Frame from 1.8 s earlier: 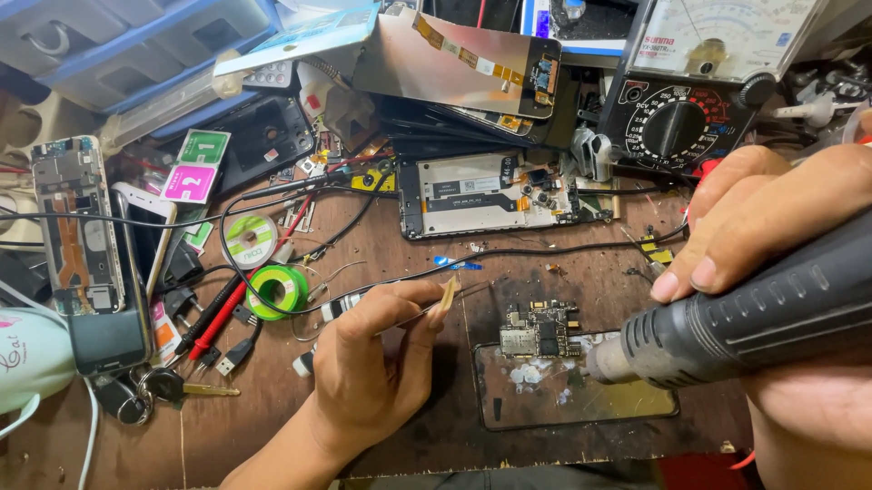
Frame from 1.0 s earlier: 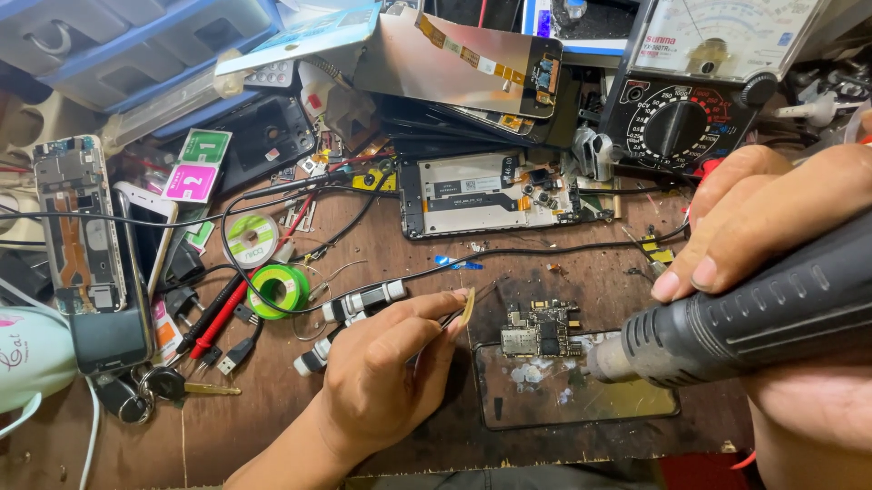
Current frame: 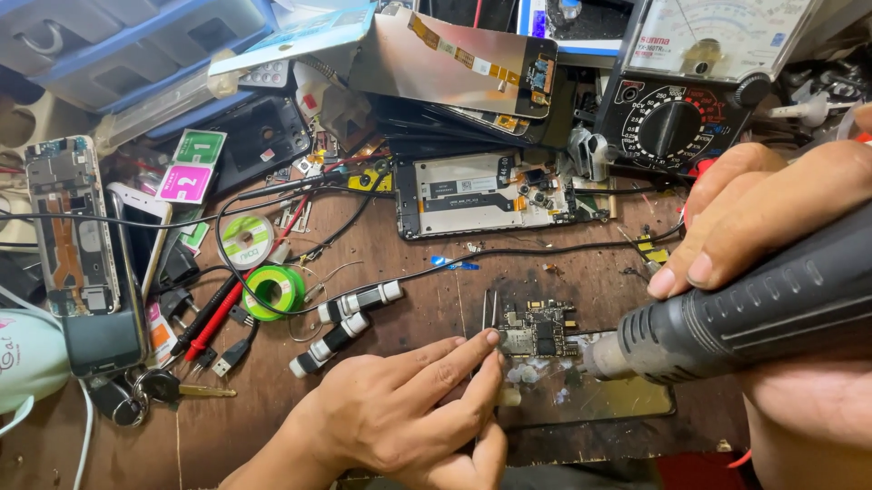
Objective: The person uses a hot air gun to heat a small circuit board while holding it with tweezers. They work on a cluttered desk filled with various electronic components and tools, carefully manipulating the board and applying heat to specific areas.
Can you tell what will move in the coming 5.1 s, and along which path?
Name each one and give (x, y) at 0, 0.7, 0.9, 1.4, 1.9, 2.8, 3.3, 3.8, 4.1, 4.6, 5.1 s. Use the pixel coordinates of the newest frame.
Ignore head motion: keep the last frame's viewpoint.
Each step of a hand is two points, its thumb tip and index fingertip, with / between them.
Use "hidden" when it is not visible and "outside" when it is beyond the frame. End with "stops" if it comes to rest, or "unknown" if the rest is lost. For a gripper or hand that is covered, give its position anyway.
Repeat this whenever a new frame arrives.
metal tweezers with yellowish end: (492, 340) (446, 326) (448, 317) (439, 305) stops
left hand: (488, 414)/(501, 370) (418, 350)/(393, 366) (432, 335)/(405, 335) (423, 318)/(396, 317) (427, 318)/(402, 317) stops
right hand: outside/(748, 275) outside/(750, 276) outside/(747, 276) outside/(776, 228) outside/(748, 279) outside/(755, 274) outside/(745, 277) stops

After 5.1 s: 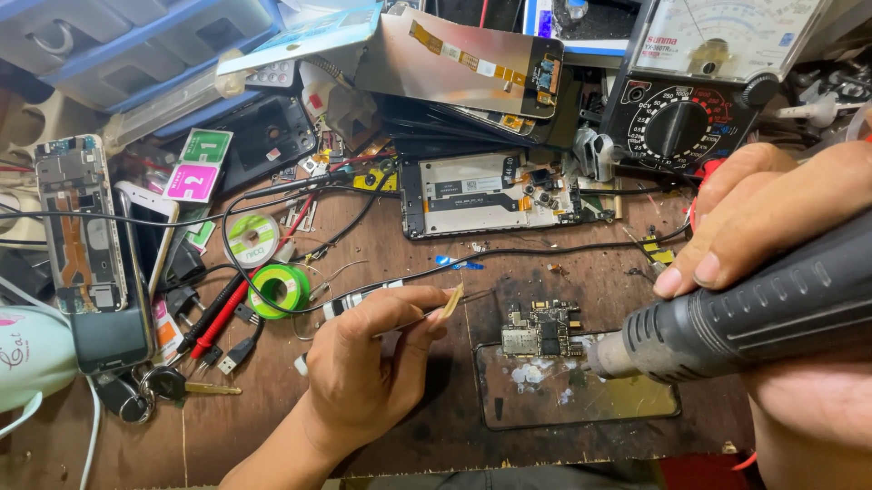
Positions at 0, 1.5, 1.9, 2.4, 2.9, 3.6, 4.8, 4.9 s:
black hot air gun: (744, 320) (730, 277) (728, 276) (726, 277) (728, 277) (723, 279) stops
metal tweezers with yellowish end: (448, 304) (500, 334) stops
left hand: (436, 320)/(409, 318) (473, 346)/(460, 344) stops
right hand: outside/(751, 281) (839, 346)/(748, 172) (846, 350)/(764, 159) (826, 353)/(733, 179) (831, 356)/(753, 172) (822, 363)/(726, 179) (812, 354)/(728, 178) (816, 358)/(717, 186)

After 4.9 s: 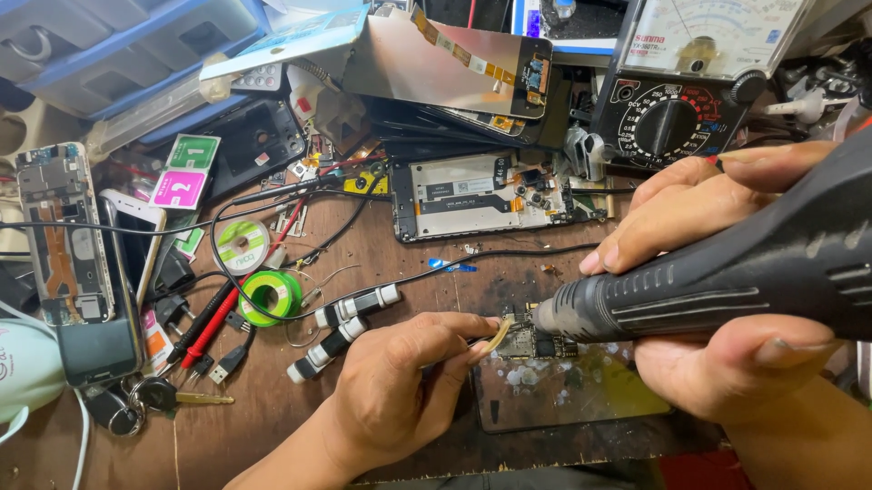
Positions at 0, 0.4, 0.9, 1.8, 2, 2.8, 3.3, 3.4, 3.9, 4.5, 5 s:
right hand: (807, 361)/(705, 186) (801, 359)/(720, 176) (794, 358)/(689, 195) (788, 352)/(696, 189) (789, 350)/(712, 183) (798, 353)/(710, 180) (805, 360)/(695, 200) (803, 359)/(665, 225) (800, 359)/(677, 211) (804, 357)/(721, 175) (797, 355)/(712, 182)

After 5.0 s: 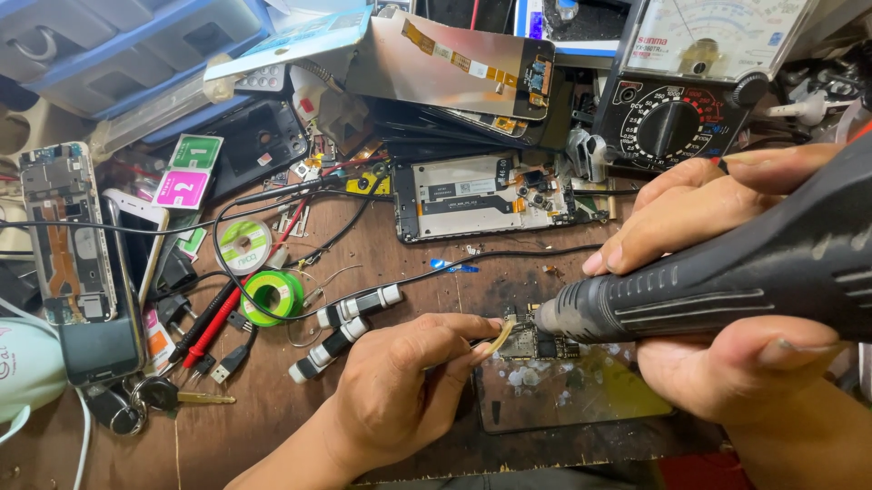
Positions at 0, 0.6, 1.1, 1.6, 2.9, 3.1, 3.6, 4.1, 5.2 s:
right hand: (799, 355)/(713, 184) (803, 356)/(721, 180) (805, 361)/(712, 181) (854, 307)/(721, 170) (849, 292)/(732, 159) (849, 295)/(729, 158) (851, 293)/(728, 158) (863, 301)/(758, 154) (808, 322)/(716, 183)

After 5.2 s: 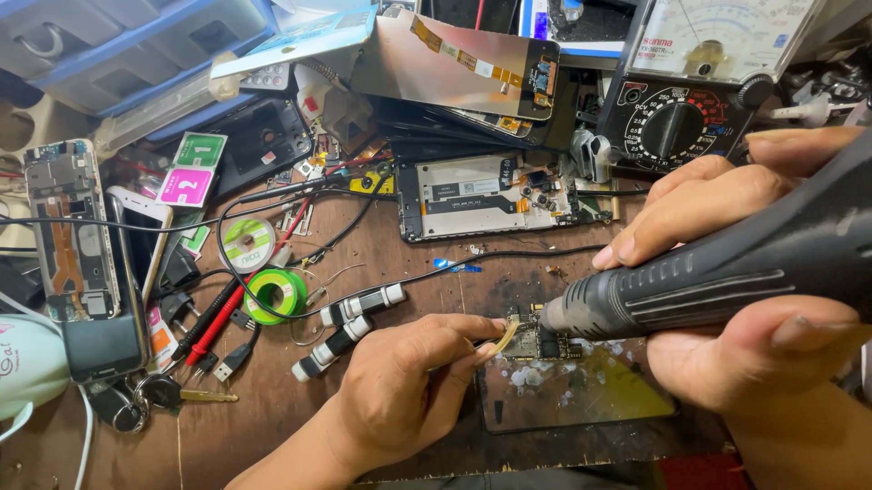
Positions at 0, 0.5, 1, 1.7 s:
right hand: (820, 321)/(723, 184) (819, 331)/(669, 247) (791, 335)/(678, 237) (796, 349)/(736, 179)

